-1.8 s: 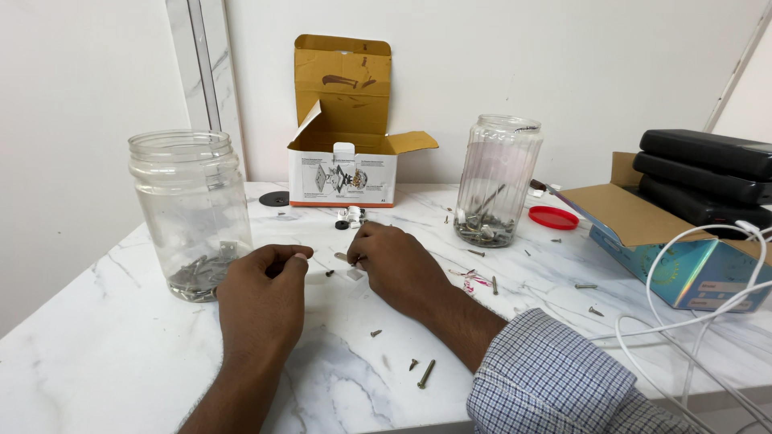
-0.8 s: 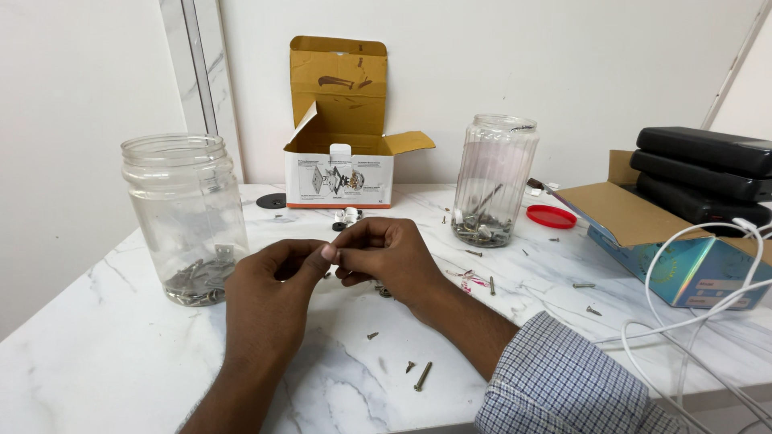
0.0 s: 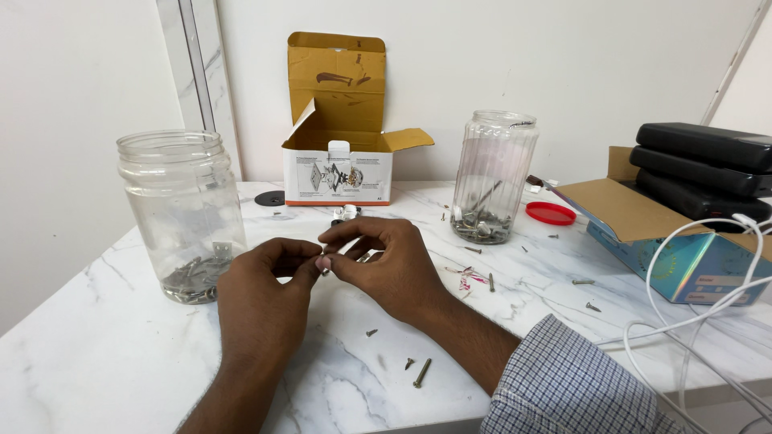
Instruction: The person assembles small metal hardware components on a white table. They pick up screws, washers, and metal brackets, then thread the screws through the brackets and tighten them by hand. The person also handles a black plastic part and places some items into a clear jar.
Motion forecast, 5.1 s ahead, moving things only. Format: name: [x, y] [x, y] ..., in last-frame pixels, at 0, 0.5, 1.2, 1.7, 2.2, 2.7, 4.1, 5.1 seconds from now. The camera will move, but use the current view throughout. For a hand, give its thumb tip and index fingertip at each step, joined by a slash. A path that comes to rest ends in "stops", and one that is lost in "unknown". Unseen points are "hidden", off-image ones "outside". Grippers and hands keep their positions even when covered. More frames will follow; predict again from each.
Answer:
small dark screw: [323, 251] [340, 220] hidden hidden hidden hidden hidden hidden
white plastic clip: hidden hidden [355, 261] [359, 249] [363, 238] [341, 235] [322, 242] [323, 241]
left hand: [326, 254]/[316, 256] [312, 275]/[310, 220] [320, 273]/[333, 263] [363, 310]/[370, 282] [362, 309]/[371, 282] [350, 269]/[326, 225] [307, 247]/[302, 245] [314, 247]/[310, 247]
right hand: [322, 263]/[326, 247] [348, 222]/[341, 211] [393, 212]/[384, 200] [382, 274]/[352, 264] [363, 247]/[359, 232] [348, 243]/[343, 235] [342, 238]/[326, 239] [341, 240]/[332, 231]

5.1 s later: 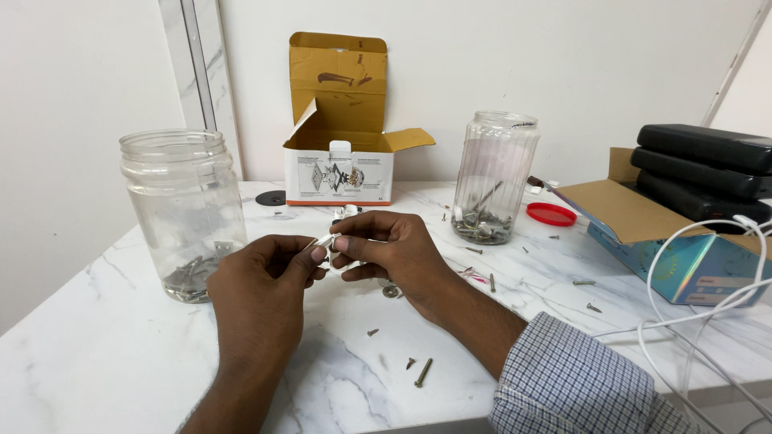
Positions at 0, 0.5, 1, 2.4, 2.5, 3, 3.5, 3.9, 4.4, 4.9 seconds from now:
white plastic clip: [326, 241] [328, 243] [329, 241] [330, 250] [332, 248] [329, 246] [327, 243] [331, 242] [338, 248] [346, 256]
left hand: [316, 247]/[312, 247] [318, 250]/[315, 254] [321, 250]/[317, 249] [323, 255]/[317, 257] [322, 256]/[318, 255] [321, 255]/[318, 250] [316, 254]/[314, 248] [319, 252]/[317, 248] [325, 255]/[326, 247] [315, 271]/[316, 260]
right hand: [343, 240]/[334, 231] [344, 241]/[337, 233] [346, 239]/[338, 234] [338, 257]/[341, 246] [339, 252]/[341, 231] [338, 252]/[345, 249] [331, 254]/[338, 250] [334, 254]/[340, 234] [338, 256]/[338, 246] [346, 269]/[344, 255]

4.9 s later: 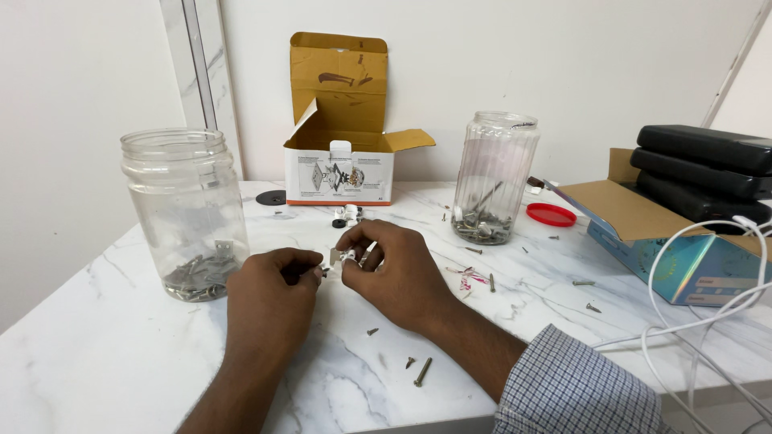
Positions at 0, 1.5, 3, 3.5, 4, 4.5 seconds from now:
white plastic clip: [346, 256] [311, 235] [334, 247] [330, 245] stops
long metal screw: [365, 256] [340, 300] stops
left hand: [315, 271]/[316, 260] [311, 240]/[305, 232] [333, 255]/[332, 242] [328, 253]/[330, 239] [328, 254]/[323, 229] [330, 256]/[322, 223]
right hand: [347, 268]/[345, 255] [353, 283]/[359, 254] [350, 240]/[355, 228] [347, 247]/[351, 229] stops

